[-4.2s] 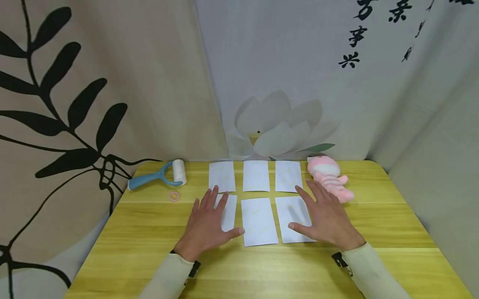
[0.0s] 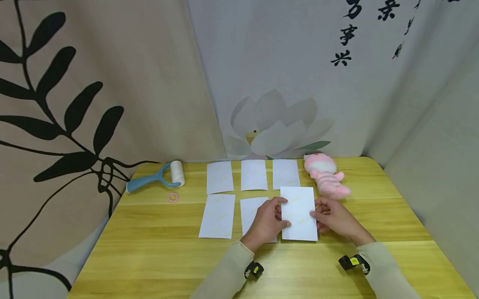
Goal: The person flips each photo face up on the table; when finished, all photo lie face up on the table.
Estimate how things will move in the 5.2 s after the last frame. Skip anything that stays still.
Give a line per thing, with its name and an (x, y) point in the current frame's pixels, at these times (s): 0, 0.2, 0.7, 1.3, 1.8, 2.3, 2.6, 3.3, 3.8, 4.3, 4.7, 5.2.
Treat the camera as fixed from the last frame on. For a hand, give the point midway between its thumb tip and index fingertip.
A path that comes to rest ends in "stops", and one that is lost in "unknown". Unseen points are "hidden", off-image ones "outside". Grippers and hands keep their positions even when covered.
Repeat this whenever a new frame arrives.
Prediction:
family portrait photo: (299, 213) (301, 212) (300, 207) (299, 204) (299, 204) (299, 203) (299, 206) (296, 212) (294, 213) stops
left hand: (284, 213) (285, 212) (295, 207) (294, 206) (287, 206) (283, 206) (281, 206) (277, 209) (276, 210) (269, 210) (254, 211) (249, 223)
right hand: (306, 210) (307, 207) (299, 202) (288, 201) (297, 197) (308, 199) (309, 202) (306, 208) (305, 209) (296, 204) (283, 199) (261, 194)

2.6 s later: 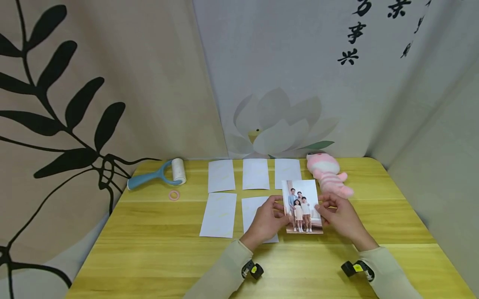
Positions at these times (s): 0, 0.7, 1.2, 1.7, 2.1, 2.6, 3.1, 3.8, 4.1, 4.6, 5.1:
family portrait photo: (302, 207) (299, 213) stops
dog photo: (258, 218) (258, 218) (258, 218) (258, 218) (258, 218) (258, 218) (258, 218) (260, 220) (261, 216) (264, 213) (266, 211)
left hand: (284, 207) (279, 209) (279, 210) (271, 210) (256, 211) (251, 223) (254, 230) (252, 226) (251, 222) (249, 219) (255, 213)
right hand: (311, 203) (309, 209) (308, 210) (299, 205) (286, 200) (263, 194) (257, 197) (258, 195) (263, 192) (270, 203) (268, 204)

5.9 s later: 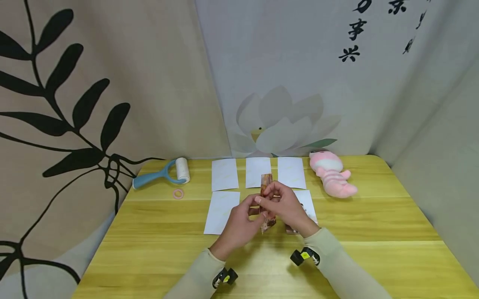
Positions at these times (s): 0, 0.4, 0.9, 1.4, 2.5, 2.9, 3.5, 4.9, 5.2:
dog photo: (267, 203) (267, 201) (261, 201) (262, 204) (262, 212) stops
left hand: (263, 203) (255, 201) (248, 204) (244, 204) (245, 208) (243, 208) (228, 204) (208, 222) (208, 221)
right hand: (256, 197) (263, 193) (273, 193) (272, 204) (270, 206) (269, 207) (259, 198) (226, 193) (225, 195)

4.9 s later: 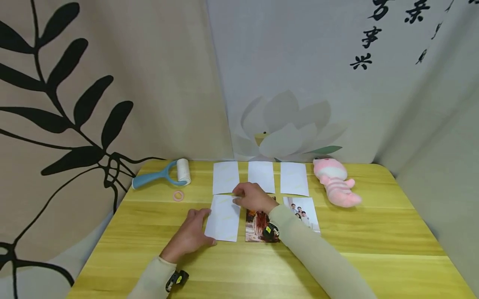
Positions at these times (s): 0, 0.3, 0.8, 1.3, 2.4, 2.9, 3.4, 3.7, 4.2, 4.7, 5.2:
family portrait photo: (223, 218) (222, 220) (222, 220) (222, 216) (229, 211) (232, 209) (231, 206) (229, 205) (223, 210) (223, 216) (221, 218)
left hand: (208, 226) (209, 225) (208, 219) (206, 215) (226, 207) (224, 206) (219, 206) (215, 205) (204, 204) (206, 208) (206, 211)
right hand: (228, 197) (227, 198) (229, 195) (233, 202) (226, 203) (222, 203) (240, 185) (239, 191) (234, 200) (235, 206) (232, 211)

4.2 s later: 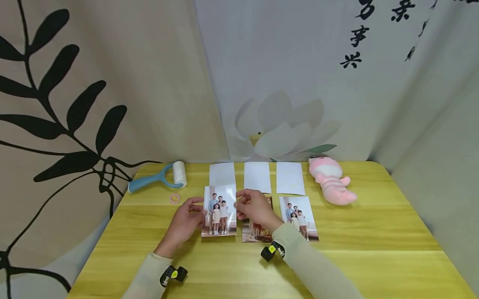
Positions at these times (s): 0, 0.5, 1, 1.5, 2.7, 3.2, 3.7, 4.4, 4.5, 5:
man's portrait photo: (290, 179) (290, 179) (290, 179) (290, 179) (290, 179) (290, 179) (290, 178) (289, 175) (289, 175) (291, 166)
left hand: (201, 206) (202, 210) (202, 213) (202, 209) (260, 187) (273, 181) (278, 184) (280, 185) (280, 185) (284, 182)
right hand: (230, 201) (231, 207) (228, 212) (231, 209) (284, 184) (290, 183) (291, 182) (291, 178) (292, 176) (291, 173)

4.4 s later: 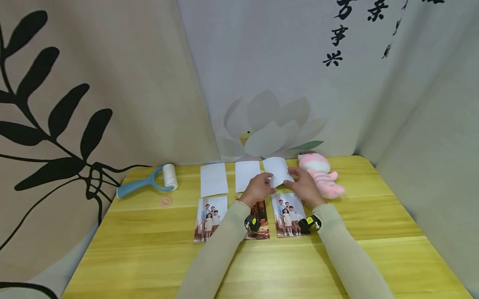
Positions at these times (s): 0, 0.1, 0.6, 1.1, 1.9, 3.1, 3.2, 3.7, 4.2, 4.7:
man's portrait photo: (278, 172) (279, 172) (280, 163) (276, 160) (275, 163) (279, 176) stops
left hand: (270, 182) (270, 182) (274, 179) (271, 167) (263, 168) (266, 180) (266, 181) (268, 181) (267, 180) (261, 178)
right hand: (281, 175) (282, 173) (281, 170) (270, 172) (283, 167) (285, 181) (284, 181) (288, 181) (287, 182) (280, 180)

